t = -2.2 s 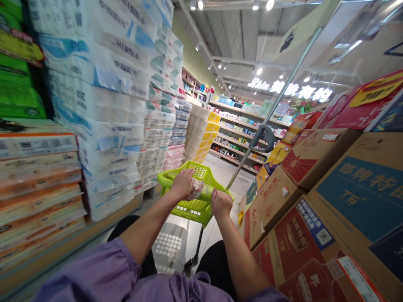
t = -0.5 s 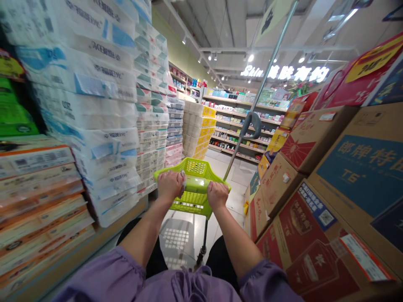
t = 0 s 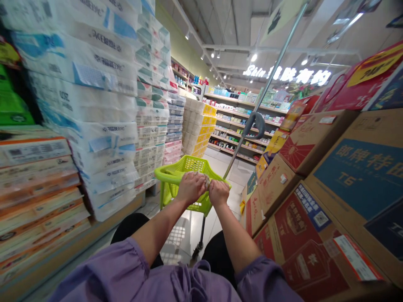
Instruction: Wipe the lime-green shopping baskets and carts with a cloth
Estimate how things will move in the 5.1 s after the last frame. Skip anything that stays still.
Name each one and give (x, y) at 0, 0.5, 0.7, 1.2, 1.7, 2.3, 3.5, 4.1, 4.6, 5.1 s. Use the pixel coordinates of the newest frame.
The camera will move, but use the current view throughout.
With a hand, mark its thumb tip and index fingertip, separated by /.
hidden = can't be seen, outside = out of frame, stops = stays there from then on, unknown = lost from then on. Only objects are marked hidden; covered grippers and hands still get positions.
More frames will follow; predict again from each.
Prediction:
small grayish-white cloth: (205, 182) (178, 177) (199, 179) (180, 178) (173, 150) (191, 181) (182, 173) hidden hidden hidden
left hand: (203, 184)/(206, 179) (177, 174)/(176, 176) (198, 182)/(200, 177) (179, 178)/(179, 175) (173, 157)/(174, 149) (190, 178)/(189, 177) (182, 172)/(176, 179) (184, 173)/(183, 169) (197, 173)/(187, 181) (197, 175)/(193, 178)
right hand: (213, 180)/(212, 187) (213, 180)/(212, 187) (210, 181)/(209, 188) (213, 180)/(212, 186) (213, 180)/(211, 187) (216, 180)/(214, 188) (220, 181)/(218, 188) stops

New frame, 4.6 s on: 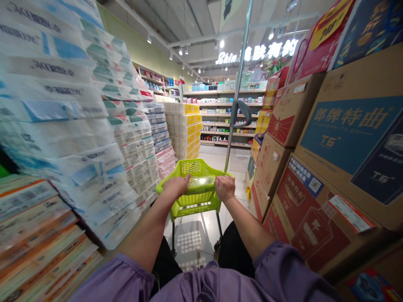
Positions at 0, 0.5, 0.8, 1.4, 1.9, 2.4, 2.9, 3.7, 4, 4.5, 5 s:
small grayish-white cloth: hidden hidden hidden hidden hidden (210, 183) (212, 185) (215, 188) (214, 180) (219, 182) hidden
left hand: (190, 176)/(183, 186) (190, 179)/(188, 182) (191, 178)/(188, 183) (197, 177)/(194, 181) (201, 181)/(204, 177) (211, 180)/(211, 173) (188, 170)/(188, 172) (186, 178)/(183, 185) (184, 178)/(181, 184) (180, 179)/(178, 186) (179, 187)/(179, 179)
right hand: (216, 178)/(217, 184) (215, 178)/(215, 185) (215, 178)/(215, 185) (212, 179)/(212, 186) (212, 180)/(211, 187) (216, 177)/(213, 182) (193, 187)/(191, 179) (216, 181)/(216, 181) (214, 178)/(216, 184) (220, 178)/(219, 182) (211, 184)/(210, 179)

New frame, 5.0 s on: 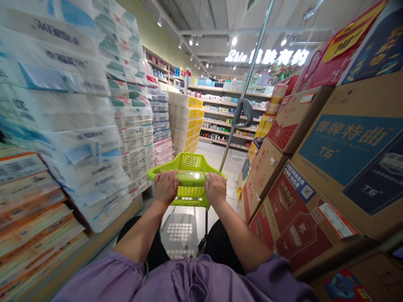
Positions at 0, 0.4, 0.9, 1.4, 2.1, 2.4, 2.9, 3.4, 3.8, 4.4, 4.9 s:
small lime-green shopping cart with flag pole: (190, 180) (186, 179) (183, 179) (181, 181) (188, 180) (188, 179) (188, 179) (188, 179) (189, 179) (190, 179) (185, 180)
small grayish-white cloth: hidden hidden hidden (191, 183) (169, 177) (176, 185) (175, 190) (177, 190) (179, 189) (185, 180) (185, 176)
left hand: (177, 178)/(177, 170) (177, 178)/(176, 171) (173, 180)/(175, 173) (163, 178)/(164, 179) (169, 186)/(168, 173) (170, 184)/(171, 174) (171, 184)/(174, 175) (172, 184)/(177, 174) (174, 182)/(177, 177) (184, 174)/(187, 167) (174, 179)/(175, 177)
right hand: (208, 179)/(208, 174) (189, 182)/(188, 172) (178, 182)/(175, 174) (190, 178)/(189, 173) (168, 177)/(167, 169) (176, 175)/(177, 167) (184, 182)/(183, 175) (185, 182)/(183, 175) (186, 181)/(184, 175) (184, 183)/(183, 172) (189, 177)/(187, 168)

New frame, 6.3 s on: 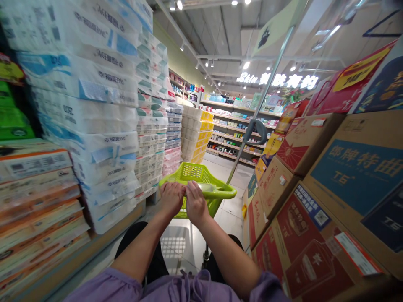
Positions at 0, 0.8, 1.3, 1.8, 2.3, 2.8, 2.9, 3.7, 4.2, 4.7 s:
small lime-green shopping cart with flag pole: (195, 190) (187, 189) (184, 190) (190, 189) (198, 190) (201, 189) (202, 189) (200, 191) (199, 188) (196, 186)
small grayish-white cloth: hidden hidden (210, 195) (204, 199) (192, 199) (188, 196) (193, 199) (194, 198) (187, 195) (182, 192)
left hand: (184, 188)/(184, 190) (203, 190)/(204, 185) (191, 186)/(195, 181) (191, 187)/(192, 195) (186, 192)/(188, 192) (182, 191)/(185, 192) (181, 191)/(185, 192) (181, 194)/(186, 191) (184, 199)/(186, 185) (180, 189)/(187, 183)
right hand: (191, 196)/(186, 186) (203, 193)/(202, 186) (208, 193)/(206, 189) (201, 199)/(199, 189) (195, 200)/(190, 191) (191, 200)/(185, 194) (193, 200)/(187, 193) (193, 198)/(190, 189) (185, 197)/(185, 181) (182, 199)/(183, 190)

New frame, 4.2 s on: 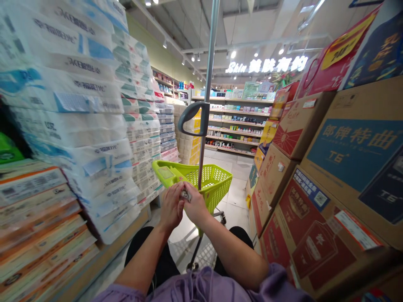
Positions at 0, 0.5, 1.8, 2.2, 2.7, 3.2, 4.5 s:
small lime-green shopping cart with flag pole: (197, 186) (194, 185) (197, 187) (197, 186) (201, 188) (207, 190) (203, 190)
small grayish-white cloth: (186, 195) (180, 193) hidden (178, 183) (185, 189) (192, 195) (200, 196)
left hand: (183, 200)/(183, 186) (178, 191)/(184, 184) (194, 190)/(198, 185) (179, 182)/(181, 179) (193, 186)/(192, 184) (190, 187)/(188, 191) (198, 188)/(201, 191)
right hand: (184, 197)/(182, 182) (181, 200)/(181, 190) (203, 196)/(201, 191) (217, 197)/(214, 193) (196, 189)/(197, 180) (209, 181)/(208, 185) (207, 194)/(209, 200)

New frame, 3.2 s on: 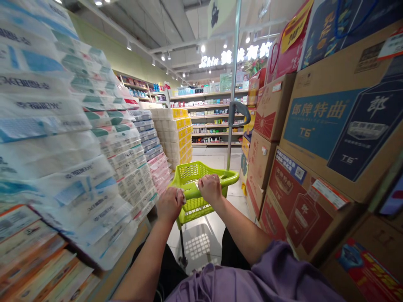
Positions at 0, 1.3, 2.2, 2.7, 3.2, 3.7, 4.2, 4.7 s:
small lime-green shopping cart with flag pole: (198, 190) (194, 191) (177, 200) (175, 202) (176, 202) (178, 201) stops
small grayish-white cloth: (183, 199) (193, 197) (187, 199) (186, 199) (184, 201) (184, 203) (183, 204) (189, 201)
left hand: (180, 191)/(180, 195) (189, 191)/(193, 192) (185, 198)/(188, 190) (180, 204)/(185, 192) (180, 204)/(185, 195) (180, 206)/(184, 197) (179, 206)/(183, 196) (184, 207)/(190, 197)
right hand: (198, 181)/(199, 185) (198, 194)/(202, 199) (205, 192)/(202, 187) (207, 191)/(205, 185) (211, 190)/(208, 185) (217, 188)/(213, 183) (216, 189)/(213, 183) (203, 198)/(198, 192)

